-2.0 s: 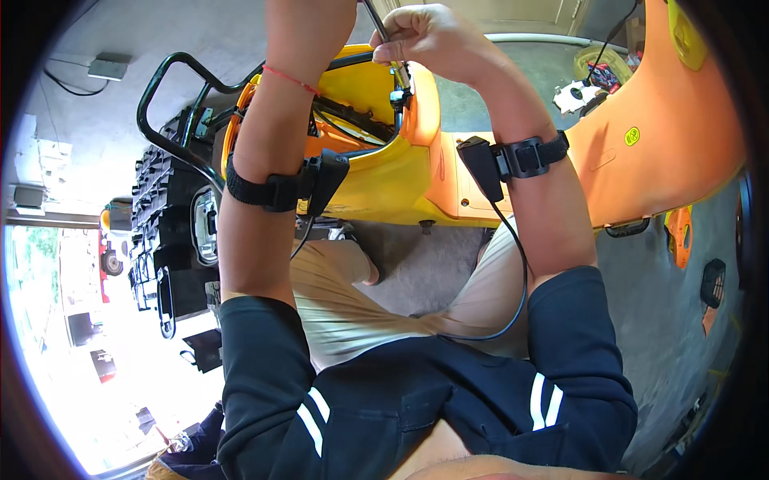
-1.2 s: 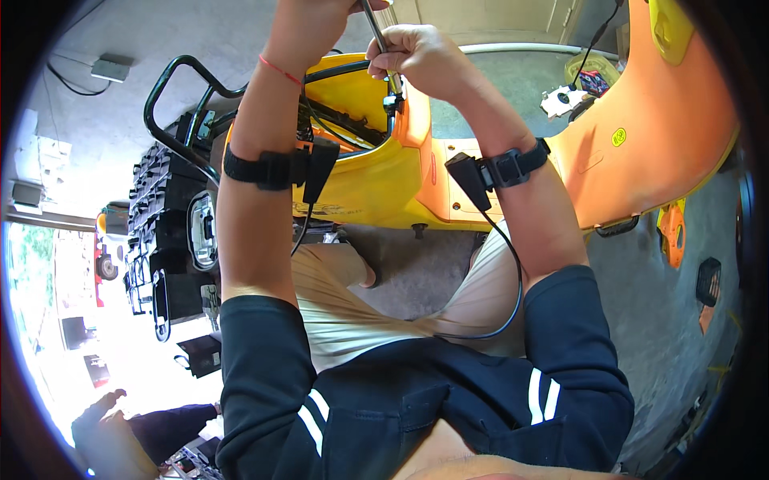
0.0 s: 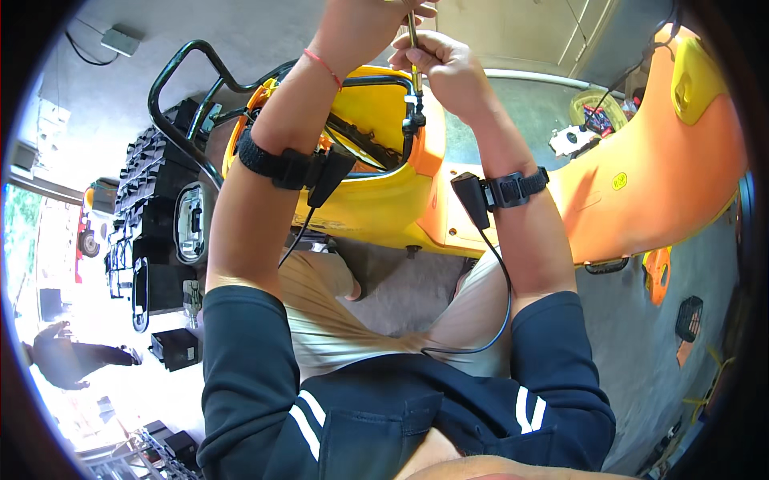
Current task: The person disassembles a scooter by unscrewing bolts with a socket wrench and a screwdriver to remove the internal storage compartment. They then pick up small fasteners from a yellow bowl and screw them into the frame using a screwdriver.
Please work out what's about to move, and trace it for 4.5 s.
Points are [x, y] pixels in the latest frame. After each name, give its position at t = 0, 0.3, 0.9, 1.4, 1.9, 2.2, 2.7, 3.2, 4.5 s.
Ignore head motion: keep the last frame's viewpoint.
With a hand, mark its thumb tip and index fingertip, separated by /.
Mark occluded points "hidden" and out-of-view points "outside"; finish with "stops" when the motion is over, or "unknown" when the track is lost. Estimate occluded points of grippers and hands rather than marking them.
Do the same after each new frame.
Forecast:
left hand: outside outside [417, 9]/outside [414, 5]/outside [413, 3]/outside [416, 0]/outside [411, 2]/outside [416, 7]/outside [424, 12]/outside
right hand: [411, 50]/[397, 50] [408, 54]/[397, 51] [406, 62]/[412, 58] [412, 61]/[414, 53] [408, 63]/[416, 56] [407, 58]/[409, 49] [408, 66]/[411, 59] [411, 67]/[407, 56] [415, 66]/[418, 57]

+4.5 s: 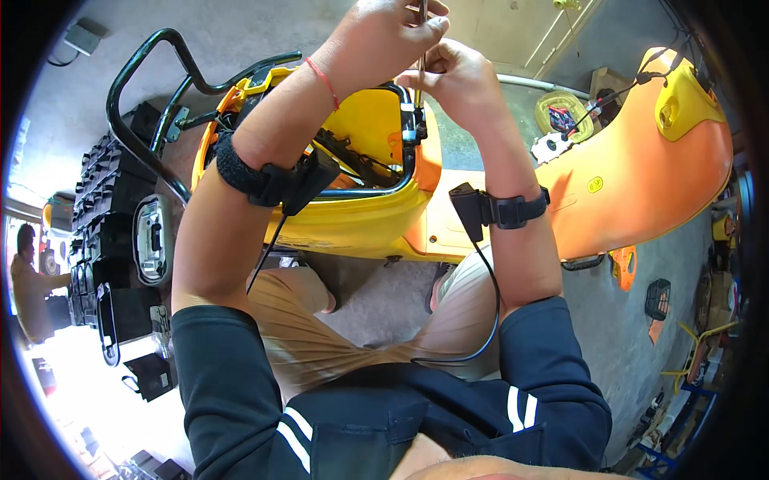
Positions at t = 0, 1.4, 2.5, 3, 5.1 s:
metal T-handle socket wrench: [422, 34] [434, 1] [433, 10] [443, 21] [404, 44]
left hand: [446, 18]/outside [438, 34]/[445, 11] [452, 30]/[453, 7] [456, 38]/[453, 9] [444, 15]/outside
right hand: [414, 73]/[416, 63] outside outside outside outside

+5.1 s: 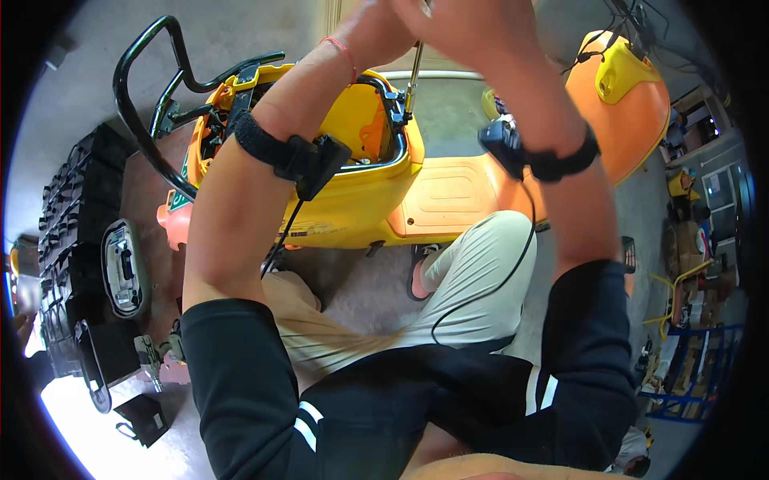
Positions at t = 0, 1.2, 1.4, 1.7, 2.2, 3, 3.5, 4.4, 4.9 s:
metal T-handle socket wrench: [422, 38] [468, 22] [456, 18] [471, 30] [455, 29] [455, 29] [456, 29] [461, 25] [466, 31]
left hand: [448, 19]/outside [465, 41]/[473, 42] [460, 31]/[465, 33] [472, 41]/[471, 42] [463, 41]/[458, 44] [459, 50]/[456, 53] [461, 49]/[459, 54] [469, 34]/[467, 40] [474, 45]/[472, 50]
right hand: outside outside outside outside outside outside outside [489, 2]/outside outside

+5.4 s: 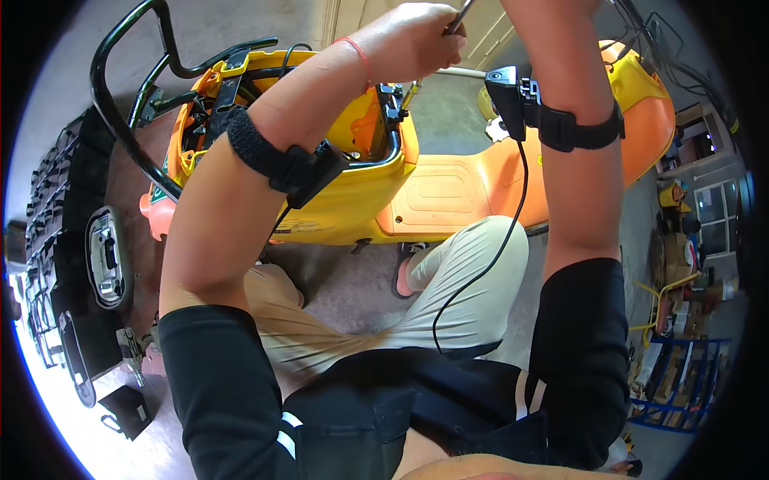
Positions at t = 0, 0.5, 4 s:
left hand: [462, 38]/[452, 44] [446, 40]/[447, 47] [435, 49]/[434, 47]

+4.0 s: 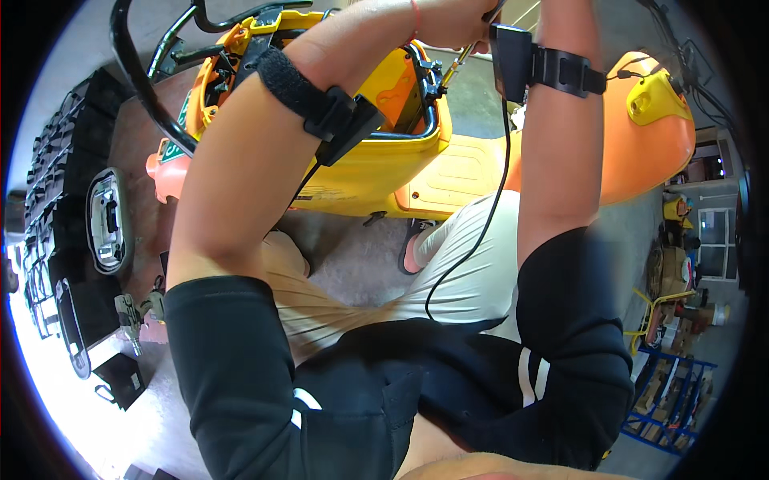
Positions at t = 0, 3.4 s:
metal T-handle socket wrench: [487, 22] [455, 35]
left hand: [480, 33]/[478, 32] [470, 19]/[467, 14]

